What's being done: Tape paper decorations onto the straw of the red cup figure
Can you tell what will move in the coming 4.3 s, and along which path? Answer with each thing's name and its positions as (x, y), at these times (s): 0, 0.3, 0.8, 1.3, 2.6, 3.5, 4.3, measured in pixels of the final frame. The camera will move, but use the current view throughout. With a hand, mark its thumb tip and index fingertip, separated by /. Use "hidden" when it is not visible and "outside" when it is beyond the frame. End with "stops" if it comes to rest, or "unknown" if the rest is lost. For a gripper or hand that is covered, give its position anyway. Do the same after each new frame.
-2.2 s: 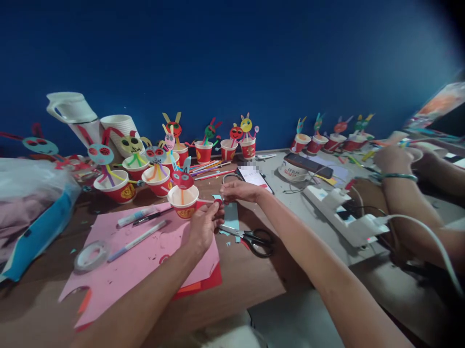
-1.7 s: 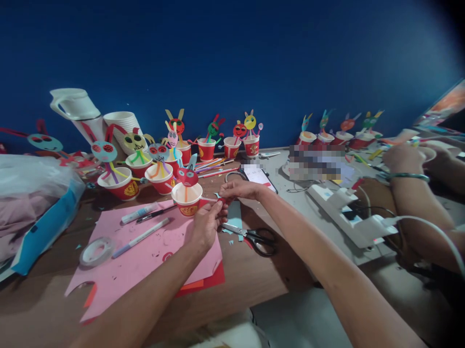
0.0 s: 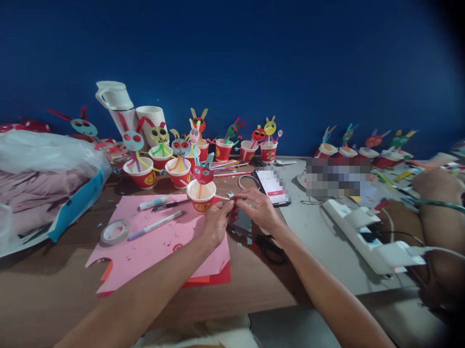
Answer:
left hand: (237, 201)/(235, 204) (237, 202)/(234, 204) (235, 205)/(234, 204) (235, 205)/(234, 205) (236, 206)/(232, 205) (238, 212)/(236, 206) (234, 213)/(235, 207)

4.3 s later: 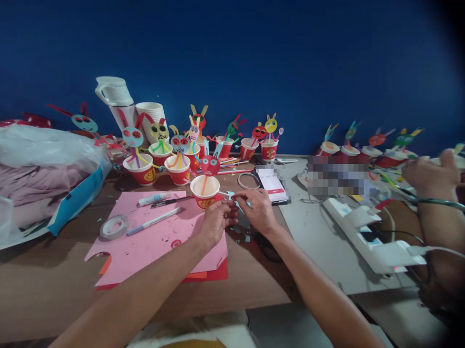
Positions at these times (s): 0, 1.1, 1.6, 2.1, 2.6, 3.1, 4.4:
left hand: (232, 210)/(233, 204) (235, 207)/(230, 203) (237, 205)/(231, 199) (236, 203)/(234, 200) stops

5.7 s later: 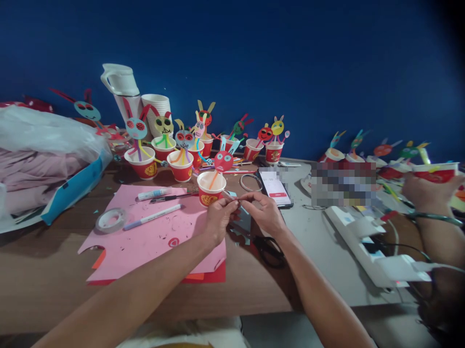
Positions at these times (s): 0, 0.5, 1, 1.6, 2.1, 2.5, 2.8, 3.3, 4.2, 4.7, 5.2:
red paper cup with red rabbit figure and straw: (211, 188) (212, 188) (212, 188) (208, 186) (209, 185) (209, 185) (209, 186) (209, 186) (217, 187) (196, 191) (198, 196)
left hand: (240, 203)/(239, 203) (242, 203)/(240, 204) (242, 203)/(241, 203) (240, 200)/(238, 202) (243, 202)/(238, 202) (243, 203)/(238, 199) (246, 205)/(242, 204) (240, 206)/(239, 205) (218, 224)/(219, 225) (176, 188)/(175, 191) (172, 193)/(166, 192)
right hand: (243, 202)/(240, 201) (241, 202)/(239, 201) (243, 201)/(240, 201) (245, 197)/(240, 197) (246, 197)/(241, 199) (244, 199)/(240, 200) (246, 197)/(242, 198) (246, 196)/(240, 200) (245, 194)/(242, 196) (225, 192)/(223, 195) (228, 196)/(225, 197)

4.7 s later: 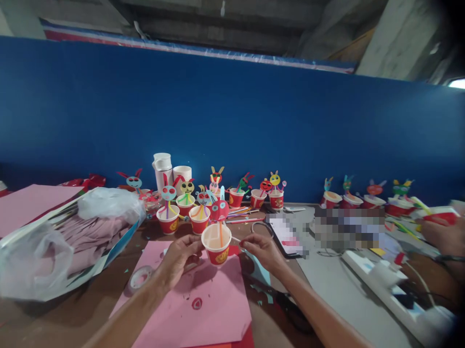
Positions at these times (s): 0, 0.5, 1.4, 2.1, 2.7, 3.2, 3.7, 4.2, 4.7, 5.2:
red paper cup with red rabbit figure and straw: (217, 243) (218, 248) (224, 249) stops
small round red paper decoration: (197, 304) (197, 304) (197, 304) (197, 304) (197, 304) (200, 299) (202, 294) (200, 288) (197, 304) (194, 308)
left hand: (205, 242)/(203, 244) (200, 246)/(195, 246) (204, 245)/(204, 243) (187, 239)/(189, 234) (189, 289)/(193, 298) (185, 284)/(186, 291) (203, 291)/(200, 300) (198, 288)/(193, 298) (152, 281)/(155, 289) (140, 287)/(141, 286)
right hand: (243, 242)/(241, 245) (246, 246)/(243, 248) (248, 247)/(245, 245) (256, 247)/(249, 236) (202, 302)/(196, 305) (199, 300)/(197, 301) (207, 285)/(203, 290) (205, 287)/(206, 294) (200, 299)/(202, 308) (198, 300)/(198, 308)

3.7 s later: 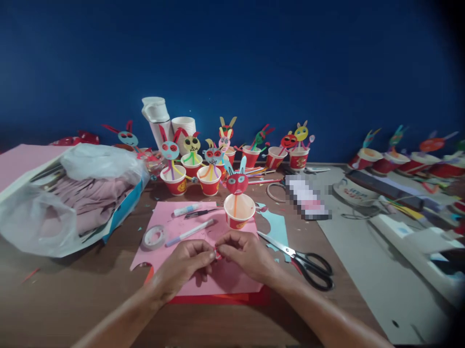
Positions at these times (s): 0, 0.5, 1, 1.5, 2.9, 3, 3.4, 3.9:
roll of clear tape: (154, 237) (154, 237) (154, 237) (150, 239) (196, 243) (193, 242) (195, 249) (208, 255)
small round red paper decoration: (217, 254) (213, 249) (212, 262) (210, 264) (217, 253) stops
left hand: (217, 253)/(214, 260) (211, 250)/(207, 258) (161, 244)/(166, 251) (151, 246)/(153, 244) (188, 263)/(194, 252) (187, 262)/(192, 252) (189, 265)/(193, 259) (203, 271)/(210, 265)
right hand: (221, 248)/(217, 251) (219, 249)/(220, 254) (215, 259)/(217, 267) (212, 260)/(213, 265) (222, 250)/(226, 253) (222, 250)/(224, 251) (224, 251)/(218, 248) (226, 254)/(222, 255)

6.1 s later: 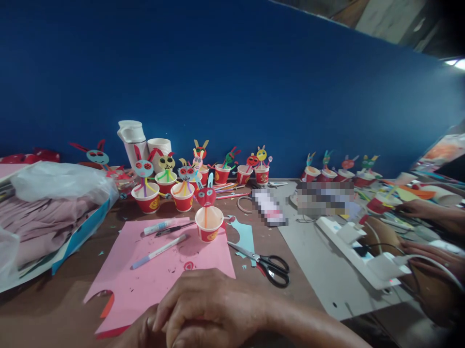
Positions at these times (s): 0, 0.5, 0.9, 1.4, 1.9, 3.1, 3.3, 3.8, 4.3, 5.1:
roll of clear tape: hidden (183, 322) (153, 296) (148, 289) (148, 298) (168, 311) (170, 314) (169, 324) (171, 314) (113, 254)
black-handled scissors: (262, 262) (262, 262) (258, 261) (265, 263) (268, 264) (226, 292) (227, 294) (225, 300) (223, 300) (251, 259)
right hand: outside (200, 274)/(189, 276) (261, 256)/(256, 253) (273, 273)/(268, 263) (276, 273)/(268, 263) (247, 294)/(234, 300) (247, 295)/(236, 301) (245, 301)/(236, 308) (241, 300)/(229, 303) (267, 264)/(255, 253)

